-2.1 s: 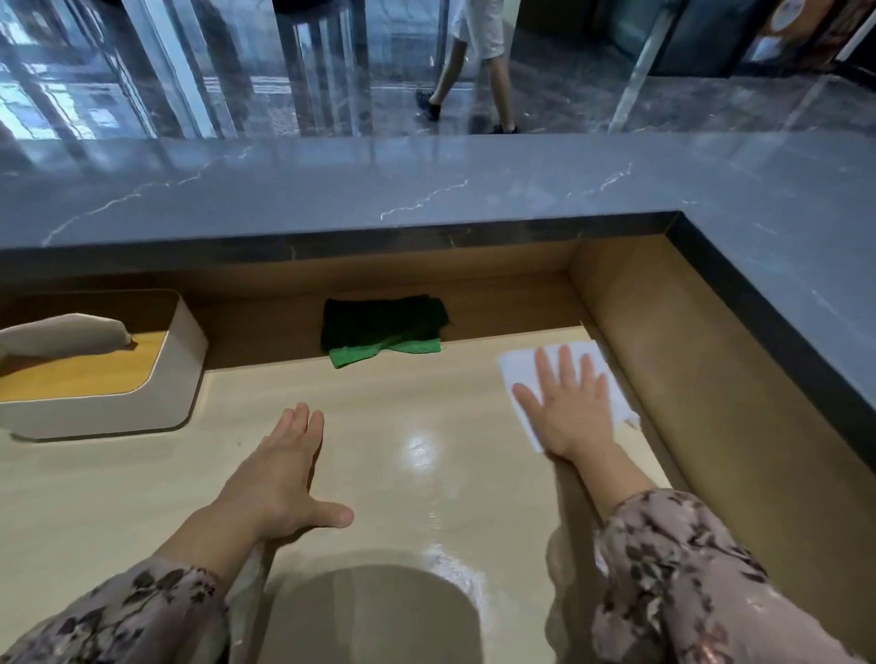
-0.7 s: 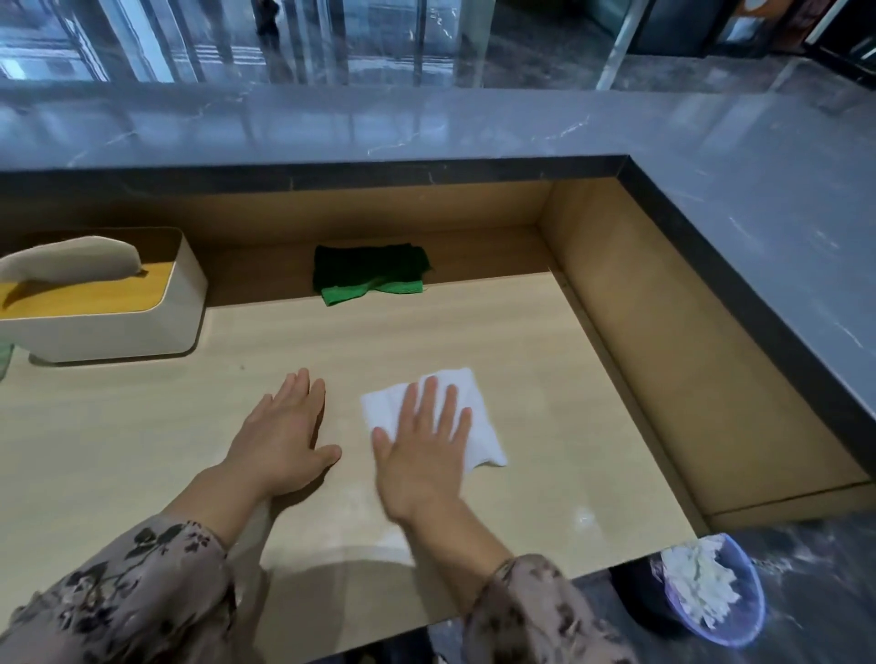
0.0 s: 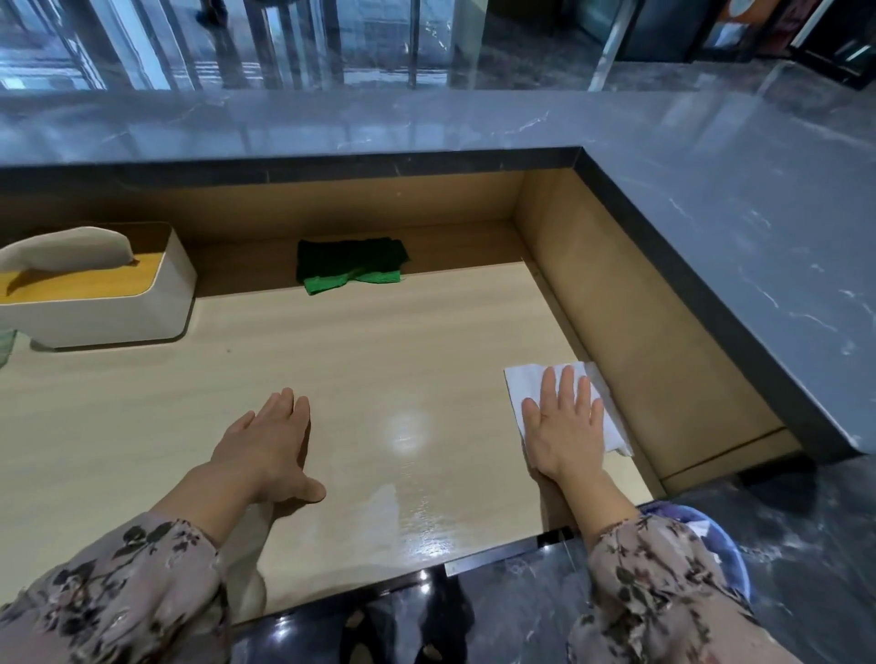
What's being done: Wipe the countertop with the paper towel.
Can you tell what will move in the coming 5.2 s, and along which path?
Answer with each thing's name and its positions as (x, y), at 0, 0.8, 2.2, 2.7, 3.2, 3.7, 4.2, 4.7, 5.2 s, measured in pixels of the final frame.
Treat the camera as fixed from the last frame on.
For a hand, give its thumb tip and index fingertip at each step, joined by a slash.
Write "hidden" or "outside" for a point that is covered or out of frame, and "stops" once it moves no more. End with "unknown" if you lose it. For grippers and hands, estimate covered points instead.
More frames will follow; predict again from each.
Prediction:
white paper towel: (561, 408) (516, 455) (584, 477) (455, 475) (485, 428) (491, 366) (417, 338) (508, 281) (464, 274)
left hand: (330, 486)/(305, 389) (326, 496)/(299, 391) (329, 493)/(304, 403) (327, 493)/(303, 404) (326, 492)/(303, 389) (325, 486)/(302, 419) (331, 412)/(297, 352) (343, 303)/(325, 258) (362, 271)/(344, 227)
right hand: (533, 400)/(557, 368) (482, 458)/(498, 411) (540, 466)/(575, 433) (423, 491)/(436, 454) (444, 421)/(481, 388) (461, 369)/(474, 337) (380, 343)/(401, 316) (484, 279)/(498, 264) (441, 284)/(443, 269)

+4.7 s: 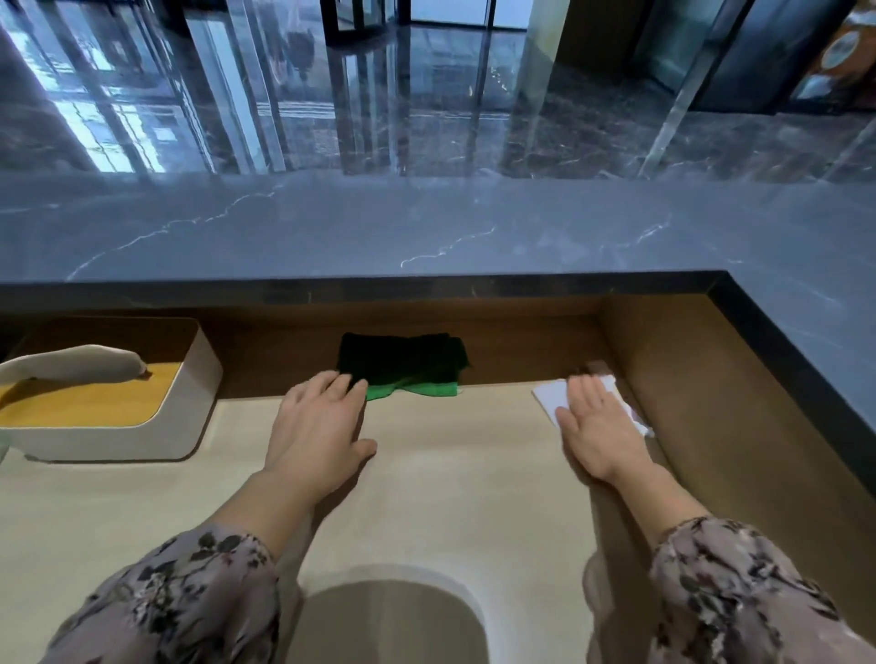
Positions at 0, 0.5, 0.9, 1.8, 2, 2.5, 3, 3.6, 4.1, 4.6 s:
white paper towel: (590, 404) (538, 400) (577, 395) (417, 349) (545, 353) (323, 365) (472, 358) (588, 388) (587, 389) (373, 453)
dark green cloth: (402, 364) (414, 363) (386, 380) (303, 445) (313, 446) (300, 475) (309, 470) (451, 349) (446, 349) (433, 354)
left hand: (385, 433)/(369, 369) (411, 382)/(396, 322) (355, 376)/(353, 371) (266, 469)/(288, 397) (272, 470)/(291, 415) (237, 525)/(265, 469) (255, 509)/(276, 456) (425, 352)/(415, 360) (424, 384)/(417, 357) (238, 518)/(235, 507)
right hand: (560, 401)/(577, 377) (510, 418)/(509, 381) (544, 383)/(554, 402) (397, 358)/(400, 325) (520, 359)/(542, 340) (301, 390)/(314, 401) (454, 373)/(460, 344) (566, 396)/(575, 381) (569, 395)/(576, 376) (352, 487)/(349, 441)

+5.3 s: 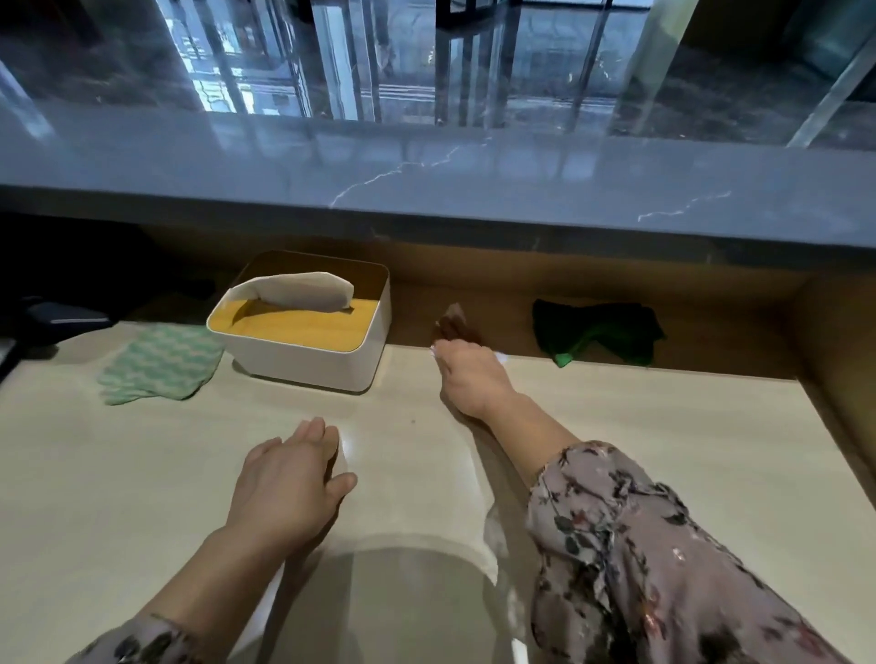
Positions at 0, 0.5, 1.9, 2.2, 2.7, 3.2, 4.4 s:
white paper towel: (461, 340) (385, 549) (482, 534) (475, 568) (415, 625) outside outside
left hand: (356, 457)/(329, 454) (290, 501)/(312, 463) (203, 587)/(235, 514) (207, 604)/(242, 531) (213, 601)/(236, 565) (254, 654)/(268, 650) outside/(275, 642)
right hand: (450, 367)/(436, 356) (411, 617)/(362, 569) (492, 586)/(462, 524) (442, 612)/(436, 533) outside/(393, 635) outside/(484, 654) outside

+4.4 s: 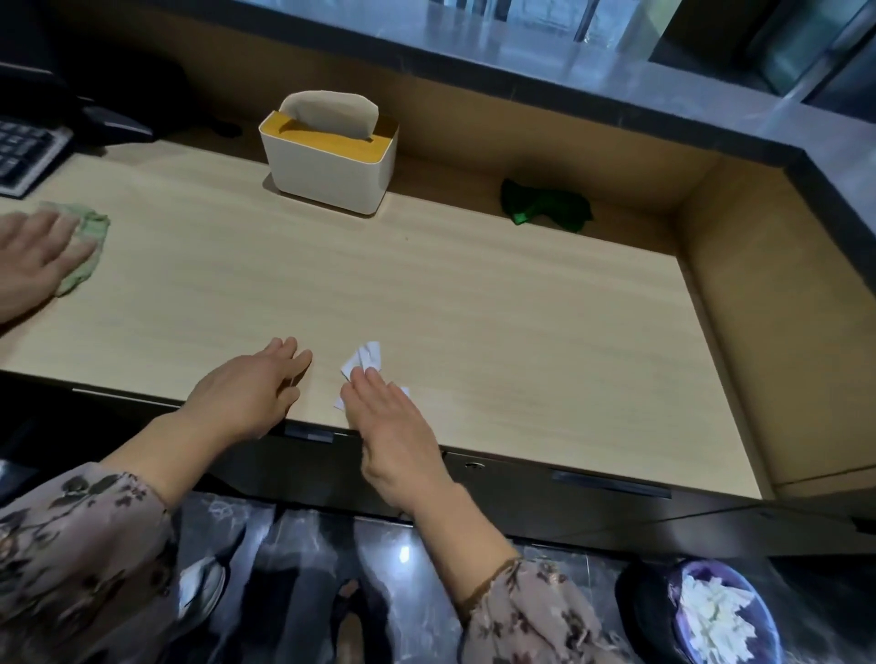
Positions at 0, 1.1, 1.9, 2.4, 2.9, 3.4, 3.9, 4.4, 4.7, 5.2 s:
white paper towel: (370, 379) (407, 389) (496, 372) (449, 401) (492, 366) (348, 386) (268, 332) (366, 286) (277, 290) (399, 240)
left hand: (291, 382)/(308, 344) (293, 385)/(308, 347) (293, 378)/(309, 341) (294, 380)/(309, 340) (295, 381)/(312, 342) (243, 350)/(260, 311) (237, 295)/(260, 269) (244, 278)/(262, 267) (224, 285)/(247, 250) (257, 248)/(259, 225)
right hand: (375, 430)/(349, 375) (401, 404)/(405, 372) (467, 386)/(484, 379) (418, 397)/(418, 382) (461, 370)/(459, 360) (332, 417)/(322, 378) (272, 345)/(259, 314) (364, 313)/(362, 281) (287, 311)/(259, 276) (404, 258)/(392, 232)

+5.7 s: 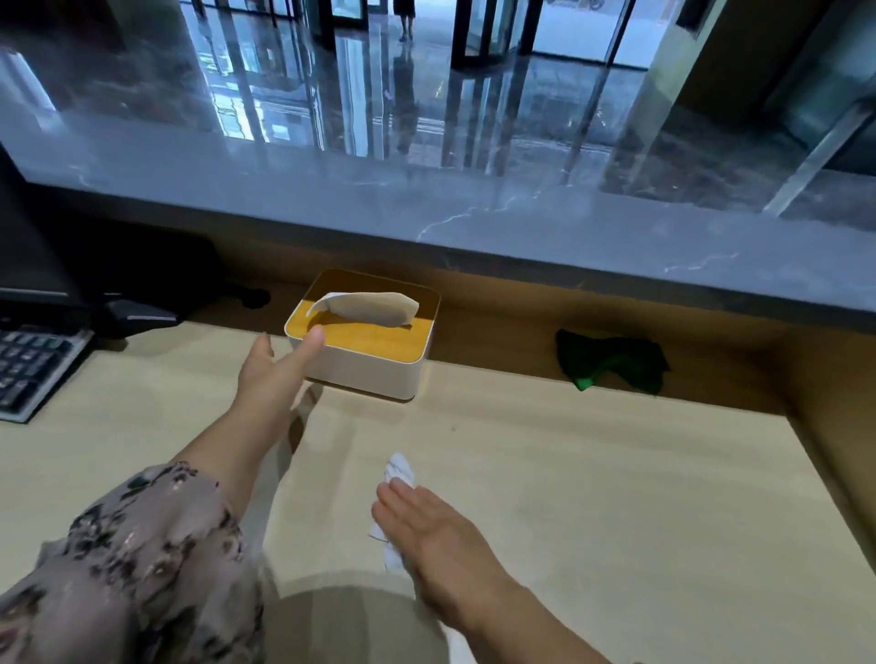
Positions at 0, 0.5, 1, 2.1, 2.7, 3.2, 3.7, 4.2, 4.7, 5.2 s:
white paper towel: (394, 507) (495, 457) (581, 489) (397, 427) (380, 363) (361, 317) (387, 396) (427, 331) (468, 420) (528, 533)
white tissue box with yellow lid: (365, 337) (429, 335) (513, 332) (520, 334) stops
left hand: (319, 323)/(262, 332) (407, 324)/(368, 318) (497, 323)/(444, 323) (339, 458)/(318, 386) (340, 458)/(318, 383) (339, 456)/(321, 382) (341, 458)/(320, 386) (340, 461)/(321, 388) (348, 471)/(340, 433) (392, 584)/(413, 512)
right hand: (398, 551)/(375, 522) (505, 502)/(484, 448) (584, 548)/(569, 491) (391, 468)/(374, 440) (375, 391)/(364, 375) (361, 336)/(352, 309) (378, 456)/(375, 419) (410, 367)/(408, 355) (458, 450)/(460, 403) (503, 583)/(499, 562)

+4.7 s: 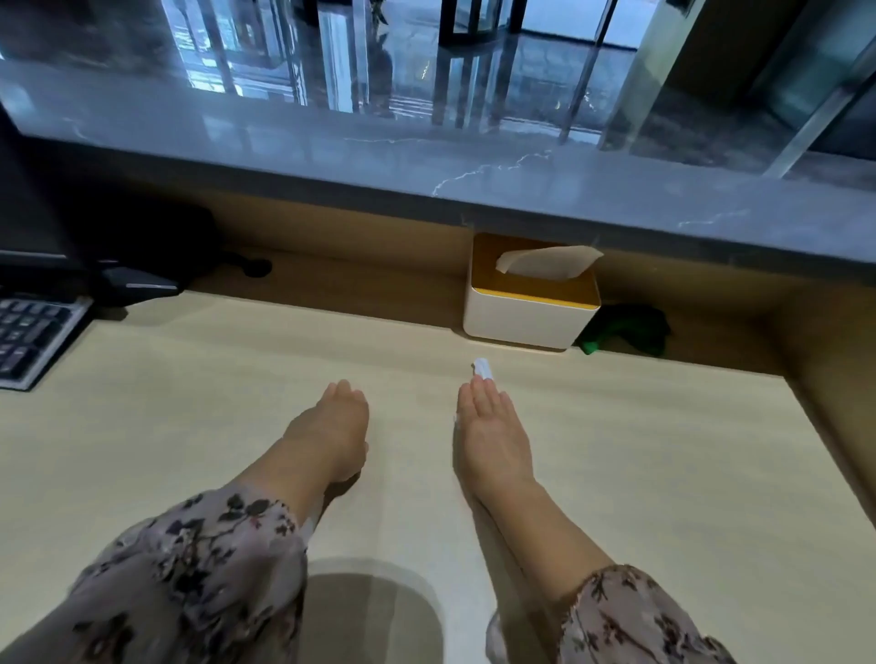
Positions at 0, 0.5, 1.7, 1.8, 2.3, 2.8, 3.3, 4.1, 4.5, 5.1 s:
white paper towel: (480, 383) (544, 489) (807, 576) (822, 544) (834, 310) (771, 154) (686, 167) (524, 152) (692, 176) (600, 156)
left hand: (363, 434)/(353, 398) (415, 538)/(431, 470) (533, 533)/(568, 448) (525, 501)/(562, 415) (597, 304)/(630, 224) (565, 178)/(560, 125) (505, 173)/(488, 152) (503, 180)/(483, 154) (500, 185)/(482, 165) (497, 183)/(481, 170)
right hand: (472, 412)/(472, 367) (522, 535)/(515, 518) (837, 555)/(797, 561) (859, 527)/(821, 523) outside/(863, 292) (828, 114)/(794, 111) (655, 179)/(653, 199) (515, 162)/(515, 171) (710, 169)/(713, 172) (594, 157)/(601, 173)

